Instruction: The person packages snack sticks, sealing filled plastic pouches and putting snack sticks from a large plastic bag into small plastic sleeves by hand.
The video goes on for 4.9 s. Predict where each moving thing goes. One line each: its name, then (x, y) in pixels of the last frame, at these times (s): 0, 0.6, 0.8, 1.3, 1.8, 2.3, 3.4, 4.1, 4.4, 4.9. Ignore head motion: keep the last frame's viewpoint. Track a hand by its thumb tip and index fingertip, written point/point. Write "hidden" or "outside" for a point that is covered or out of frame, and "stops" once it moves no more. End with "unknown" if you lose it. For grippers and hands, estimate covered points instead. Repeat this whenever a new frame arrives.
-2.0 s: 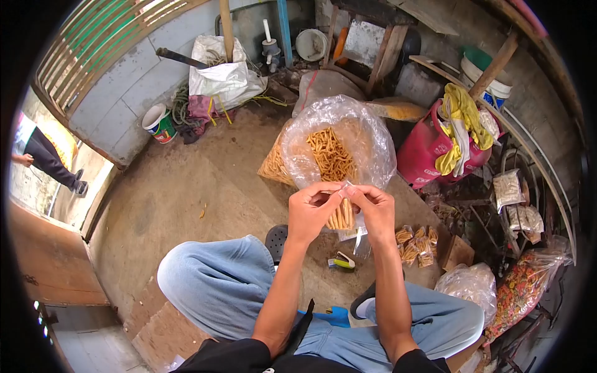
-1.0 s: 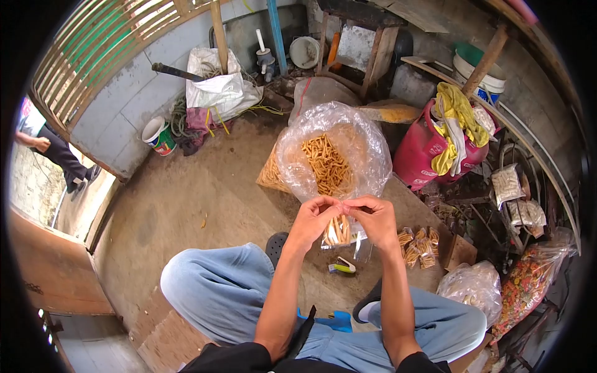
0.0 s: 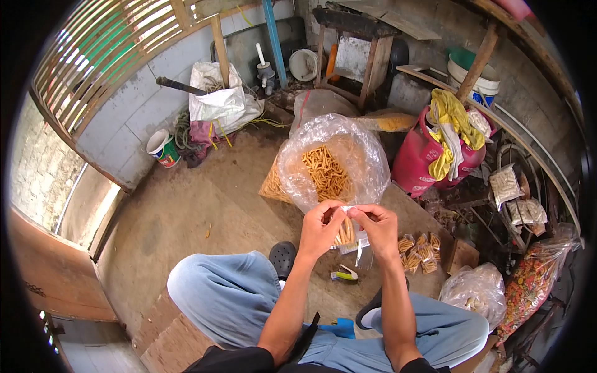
yellow-green and black stapler: (345, 274) (345, 274) (345, 274) (345, 274) (345, 274) (345, 274) (345, 274) (345, 274) (343, 274) (372, 225)
left hand: (343, 210)/(345, 210) (341, 210)/(344, 207) (346, 213)/(348, 210) (349, 216)/(352, 212) (350, 216)/(352, 211) (351, 219)/(351, 215) (353, 214)/(354, 213) (342, 205)/(345, 208) (344, 204)/(347, 206) (349, 204)/(351, 206)
right hand: (354, 211)/(352, 209) (353, 214)/(351, 209) (355, 215)/(353, 210) (357, 217)/(355, 210) (358, 216)/(355, 209) (355, 218)/(354, 216) (361, 210)/(359, 212) (370, 233)/(374, 232) (340, 283)/(348, 266) (366, 234)/(368, 219)

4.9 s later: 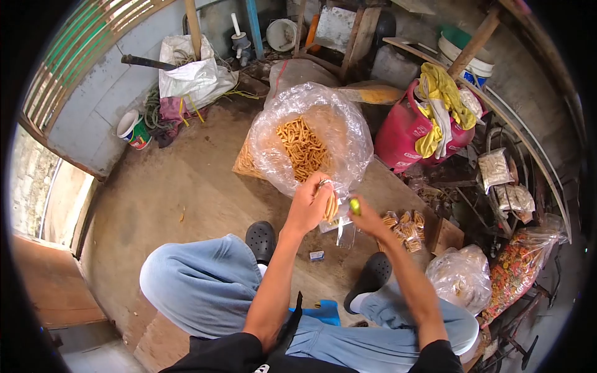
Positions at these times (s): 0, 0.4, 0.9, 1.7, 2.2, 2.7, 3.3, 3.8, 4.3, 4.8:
filled clear pouch of snack sticks: (330, 203) (334, 209) (342, 216) (340, 214) (327, 217) (327, 220) (343, 216) (410, 224) (399, 234) (399, 237)
yellow-green and black stapler: (354, 205) (372, 203) (365, 228) (362, 216) (339, 237) (332, 257) stops
left hand: (329, 184)/(331, 186) (332, 193)/(333, 195) (342, 208)/(341, 200) (338, 207)/(338, 202) (334, 201)/(334, 201) (329, 201)/(331, 201) (341, 197)/(344, 196) (402, 224)/(399, 216) (387, 221)/(388, 230) (345, 193)/(349, 208)
right hand: (348, 214)/(349, 198) (365, 207)/(366, 181) (355, 231)/(363, 205) (350, 224)/(356, 206) (333, 246)/(340, 232) (329, 262)/(341, 249) (357, 204)/(348, 204) (408, 229)/(409, 223) (397, 237)/(401, 240) (386, 239)/(384, 244)

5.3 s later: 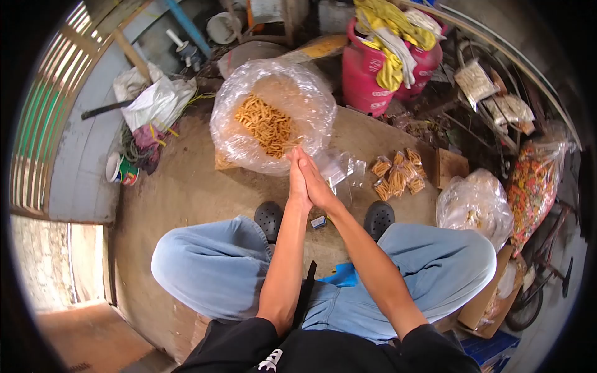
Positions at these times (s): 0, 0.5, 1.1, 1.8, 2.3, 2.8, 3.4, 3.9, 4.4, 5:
small clear plastic sleeve: hidden hidden (347, 176) (313, 100) (260, 159) (259, 161) (256, 157) (261, 161) (261, 166) (263, 158)
left hand: (293, 151)/(305, 148) (205, 162)/(232, 140) (206, 173)/(222, 168) (256, 134)/(254, 131) (249, 146)/(250, 139) (251, 149)/(256, 144) (258, 150)/(248, 152) (263, 153)/(251, 151) (269, 165)/(266, 149) (243, 143)/(254, 149)
right hand: (302, 163)/(297, 152) (297, 146)/(304, 139) (336, 190)/(351, 182) (321, 102)/(317, 104) (265, 142)/(265, 141) (261, 141)/(255, 120) (267, 144)/(255, 130) (267, 149)/(265, 144) (267, 159)/(270, 160) (269, 146)/(265, 142)

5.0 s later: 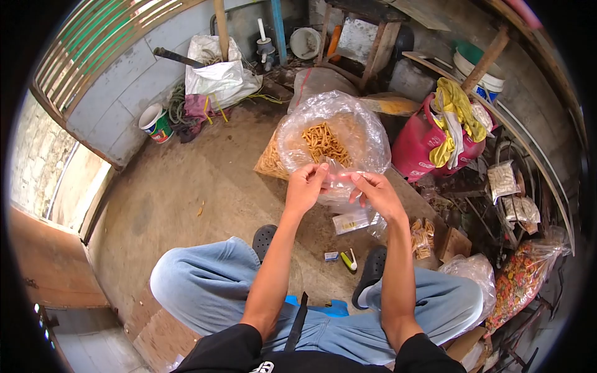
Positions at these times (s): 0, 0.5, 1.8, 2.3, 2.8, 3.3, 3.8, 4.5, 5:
small clear plastic sleeve: (337, 184) (332, 186) (343, 180) (341, 175) (332, 179) (343, 196) (331, 190) (318, 178) (311, 181)
left hand: (325, 164)/(328, 173) (316, 164)/(315, 189) (343, 191)/(334, 172) (322, 165)/(324, 166) (315, 166)/(313, 179) (353, 209)/(348, 187) (340, 199)/(332, 188) (329, 181)/(324, 172) (323, 183)/(316, 175)
right hand: (353, 177)/(344, 171) (344, 198)/(333, 180) (367, 173)/(355, 167) (370, 171)/(357, 162) (358, 182)/(347, 168) (346, 197)/(342, 202) (341, 168)/(338, 175) (314, 160)/(318, 160) (317, 147)/(320, 145)

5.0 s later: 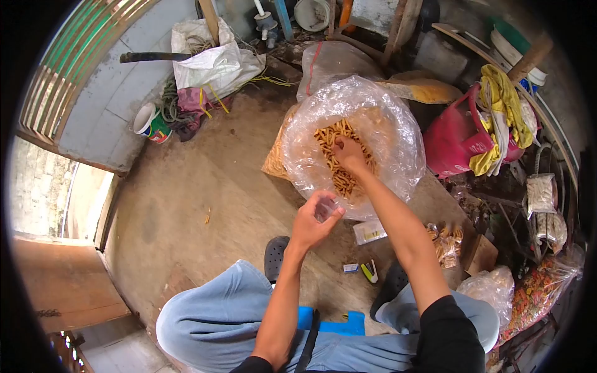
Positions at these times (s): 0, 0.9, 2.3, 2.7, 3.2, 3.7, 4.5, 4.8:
small clear plastic sleeve: (326, 208) (326, 207) (367, 259) (359, 261) (358, 254) (363, 237) (355, 238) (353, 232)
small bunch of golden snack sticks: (337, 145) (344, 165) hidden (348, 262) (347, 251) (355, 234) (349, 235) (348, 231)
left hand: (341, 210)/(332, 199) (343, 211)/(330, 196) (385, 277)/(379, 232) (349, 234)/(372, 224) (339, 248)/(352, 211) (339, 228)/(345, 217) (337, 225)/(329, 216) (323, 212)/(327, 210)
right hand: (334, 146)/(337, 143) (349, 169)/(347, 165) (373, 250)/(375, 241) (377, 244)/(370, 239) (383, 234)/(378, 226) (392, 228)/(387, 219) (386, 240)/(382, 230) (384, 229)/(386, 217)

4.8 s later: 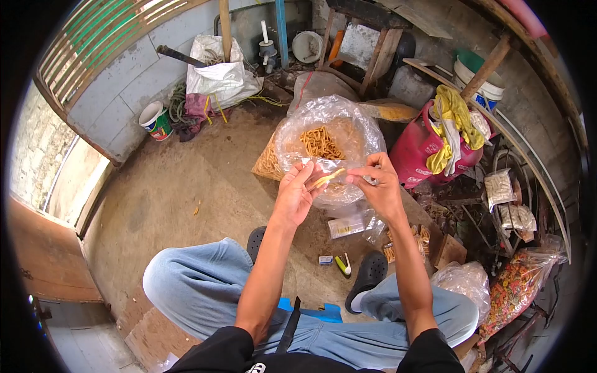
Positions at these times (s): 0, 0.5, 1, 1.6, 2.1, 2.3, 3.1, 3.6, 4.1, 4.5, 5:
small clear plastic sleeve: (329, 180) (328, 182) (327, 181) (319, 174) (315, 182) (312, 181) (287, 185) (291, 188) (290, 185) (294, 180) (310, 179)
small bunch of golden snack sticks: (326, 179) (325, 180) (321, 183) (315, 174) (310, 184) (307, 179) (285, 187) (288, 188) (287, 185) (292, 181) (304, 180)
small bunch of golden snack sticks: hidden hidden hidden hidden hidden hidden hidden hidden (325, 171) (329, 159) (326, 183)
left hand: (309, 163)/(311, 165) (311, 163)/(313, 163) (312, 162)/(311, 164) (286, 160)/(304, 159) (293, 168)/(303, 165) (289, 168)/(304, 165) (272, 174)/(280, 170) (277, 177)/(285, 172) (275, 174)/(281, 169) (281, 170)/(289, 165) (289, 169)/(299, 162)
right hand: (351, 179)/(352, 168) (347, 185)/(346, 178) (338, 195)/(334, 181) (338, 191)/(332, 179) (327, 198)/(325, 190) (324, 198)/(322, 191) (353, 177)/(351, 172) (325, 180)/(326, 178) (323, 171)/(326, 172) (329, 162)/(326, 164) (335, 185)/(336, 183)

